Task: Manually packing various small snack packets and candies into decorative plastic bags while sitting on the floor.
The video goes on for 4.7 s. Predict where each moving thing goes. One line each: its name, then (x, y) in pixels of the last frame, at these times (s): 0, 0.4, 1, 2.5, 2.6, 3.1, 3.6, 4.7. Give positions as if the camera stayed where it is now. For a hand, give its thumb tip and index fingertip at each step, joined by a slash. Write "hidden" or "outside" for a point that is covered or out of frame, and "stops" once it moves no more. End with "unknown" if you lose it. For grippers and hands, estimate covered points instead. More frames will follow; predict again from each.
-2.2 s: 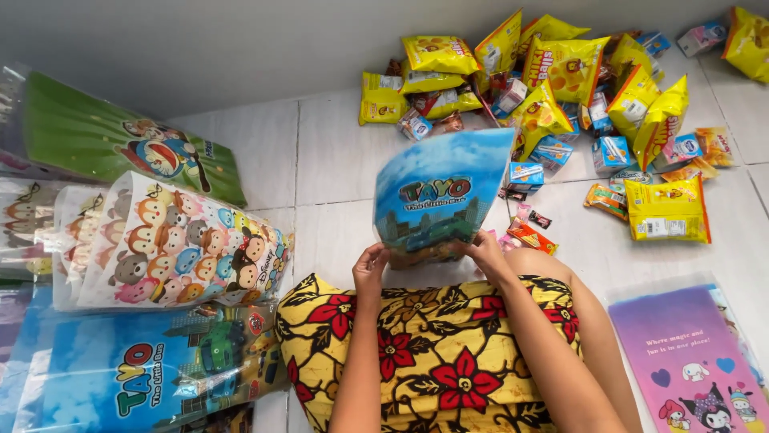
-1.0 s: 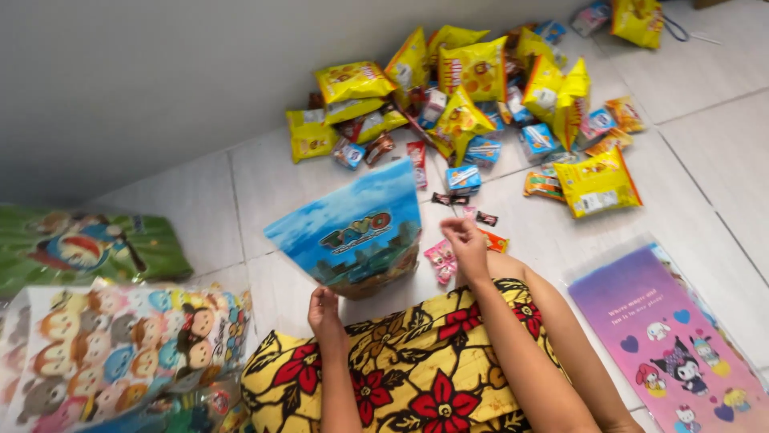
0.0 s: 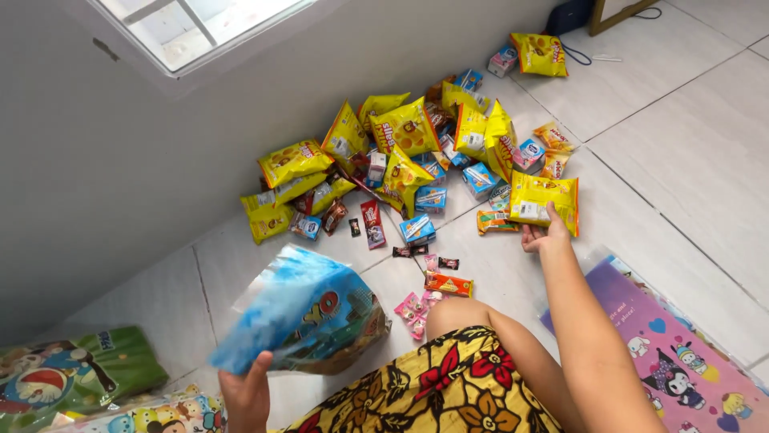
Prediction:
blue Tayo plastic bag: (306, 315) (334, 341) (338, 332) (312, 368) (312, 377) (310, 341) (335, 301) (143, 310)
yellow Chiki Balls snack bag: (544, 201) (554, 193) (549, 192) (277, 326) (289, 323) hidden hidden hidden
left hand: (266, 349)/(253, 330) (260, 389)/(225, 383) (268, 368)/(276, 369) (274, 401)/(257, 407) (267, 406)/(249, 414) (269, 391)/(248, 404) (317, 370)/(300, 336) (103, 348)/(138, 360)
right hand: (548, 198)/(537, 217) (560, 189)/(552, 220) (556, 210)/(550, 201) (343, 298)/(343, 242) (345, 291)/(348, 243) (323, 323)/(316, 284) (386, 303)/(387, 269) (401, 316)/(399, 298)

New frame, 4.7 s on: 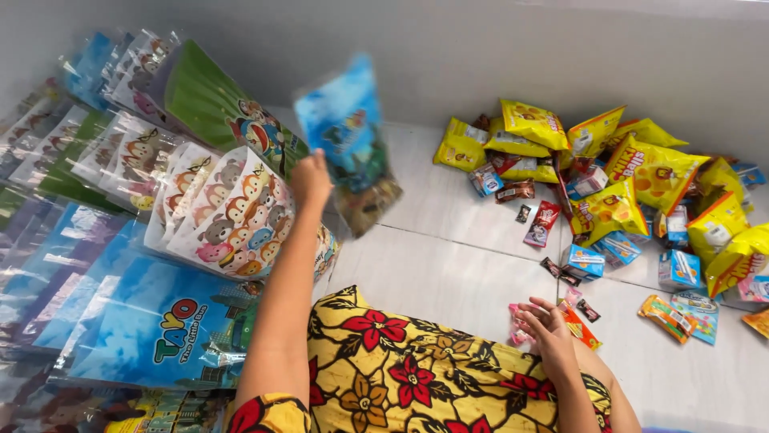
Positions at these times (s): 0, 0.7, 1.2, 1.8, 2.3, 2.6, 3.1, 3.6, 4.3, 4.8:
blue Tayo plastic bag: (348, 144) (254, 139) (274, 131) stops
pink and purple Sanrio plastic bag: outside outside outside outside outside outside (530, 244) (478, 246) (467, 239) (473, 239)
left hand: (317, 149)/(327, 176) (233, 151)/(209, 156) (326, 156)/(309, 118) (477, 361)/(480, 354) (482, 359)/(484, 359) (484, 359)/(486, 360) (392, 274)/(402, 276) (405, 307)/(402, 281) (414, 300)/(416, 290) (446, 297)/(443, 297)
right hand: (526, 314)/(530, 299) (523, 315)/(529, 300) (524, 312)/(530, 299) (644, 428)/(662, 425) outside outside (501, 314)/(496, 320) (506, 304)/(500, 301) (488, 300)/(492, 295) (482, 310)/(489, 304)

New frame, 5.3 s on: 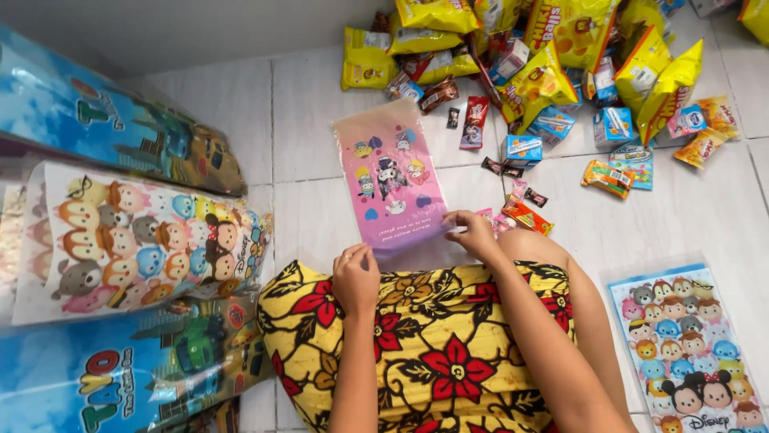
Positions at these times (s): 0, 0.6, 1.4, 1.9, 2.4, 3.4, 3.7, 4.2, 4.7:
pink and purple Sanrio plastic bag: (392, 183) (404, 178) (397, 189) (388, 198) (392, 197) (392, 200) (389, 199) (401, 196) (416, 184)
small blue milk carton: (523, 149) (520, 153) (396, 252) (417, 237) stops
red-orange wafer packet: (527, 216) (527, 216) (527, 216) (527, 216) (511, 209) (418, 244) (397, 246) (390, 246) (398, 245)
left hand: (368, 254)/(369, 251) (375, 259)/(380, 238) (380, 263)/(377, 230) (376, 266)/(375, 233) (385, 253)/(384, 234) (378, 250)/(358, 229) (377, 249)/(358, 229) (380, 252)/(364, 231) (374, 248)/(370, 227)
right hand: (445, 237)/(443, 223) (524, 171)/(521, 142) (409, 262)/(396, 240) (427, 232)/(418, 228) (509, 219)/(526, 195) (419, 253)/(420, 224) (424, 248)/(411, 222) (534, 206)/(542, 187) (586, 202)/(609, 168)

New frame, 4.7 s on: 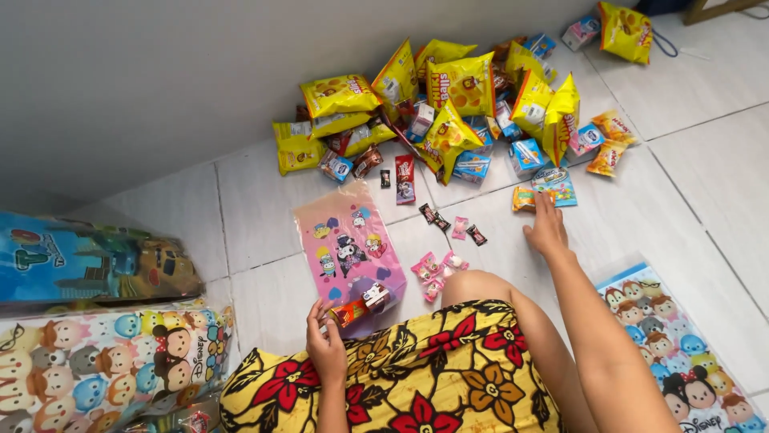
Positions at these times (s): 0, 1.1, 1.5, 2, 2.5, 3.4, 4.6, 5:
orange and green snack packet: (526, 198) (354, 302) (352, 302) (344, 287) (344, 287) (344, 287) hidden hidden
dark red snack sachet: (405, 178) (405, 178) (405, 178) (405, 178) (399, 178) (403, 202) (347, 291) (346, 293)
left hand: (328, 320)/(321, 300) (353, 313)/(332, 310) (337, 315)/(324, 309) (345, 313)/(330, 308) (335, 314)/(334, 308) stops
right hand: (527, 227)/(538, 192) (365, 318)/(346, 285) (358, 318)/(337, 294) (366, 258)/(364, 238) (404, 194)/(409, 191) (420, 201)/(421, 199) (359, 309)/(349, 300) (361, 291)/(352, 277)

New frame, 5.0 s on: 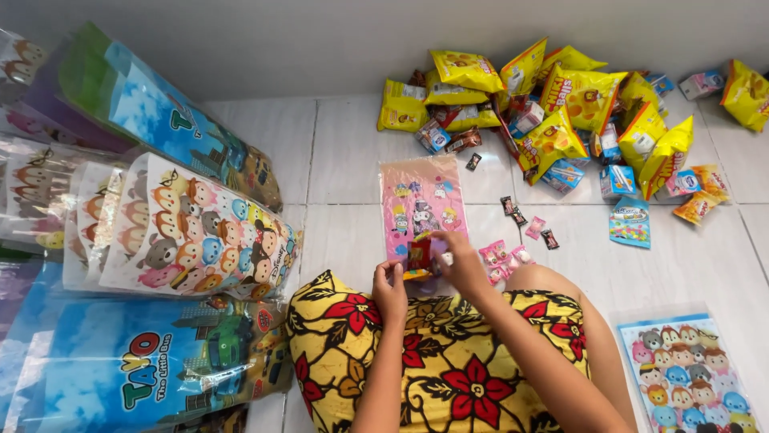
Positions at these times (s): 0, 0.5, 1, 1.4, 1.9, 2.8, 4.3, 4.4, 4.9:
small black candy: (518, 218) (518, 218) (517, 214) (507, 221) (458, 242) hidden hidden hidden hidden
left hand: (399, 265)/(398, 264) (399, 268)/(397, 266) (399, 267)/(398, 264) (397, 268)/(396, 264) (398, 265)/(398, 263) (386, 270)/(394, 263) (380, 269)/(381, 269) (382, 270)/(383, 269) (372, 261)/(375, 261)
right hand: (435, 255)/(431, 238) (514, 253)/(519, 233) (510, 239)/(508, 220) (510, 238)/(510, 236) (467, 251)/(464, 256) (404, 262)/(401, 257) (470, 251)/(470, 247) (461, 258)/(463, 249) (476, 244)/(473, 242)

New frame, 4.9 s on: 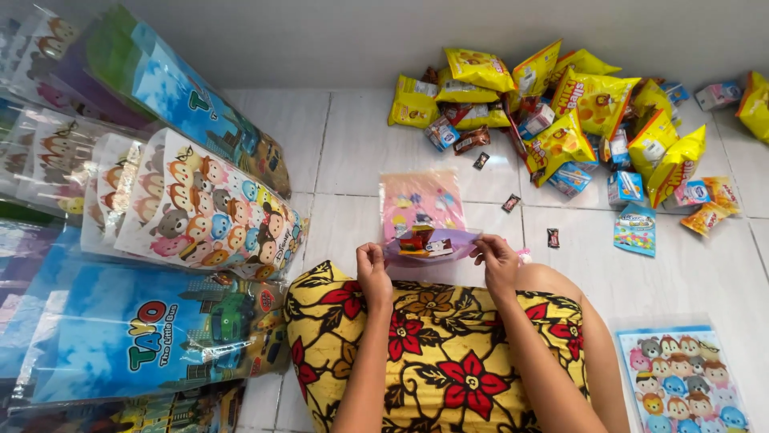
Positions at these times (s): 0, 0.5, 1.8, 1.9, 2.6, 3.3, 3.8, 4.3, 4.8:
pink and purple Sanrio plastic bag: (423, 219) (432, 231) (435, 234) (435, 226) (420, 178) (403, 192) (411, 198) (414, 205) (430, 195)
left hand: (376, 251)/(378, 251) (364, 225)/(367, 228) (423, 250)/(406, 235) (422, 247)/(407, 243) (392, 225)/(398, 227) (408, 251)/(421, 246) (444, 267)/(434, 250) (441, 267)/(432, 251) (440, 260)/(434, 241)
right hand: (479, 241)/(476, 239) (495, 217)/(489, 217) (465, 254)/(478, 209) (455, 264)/(471, 229) (461, 255)/(466, 247) (454, 257)/(466, 243) (470, 267)/(475, 254) (474, 279)/(478, 265) (497, 248)/(474, 255)

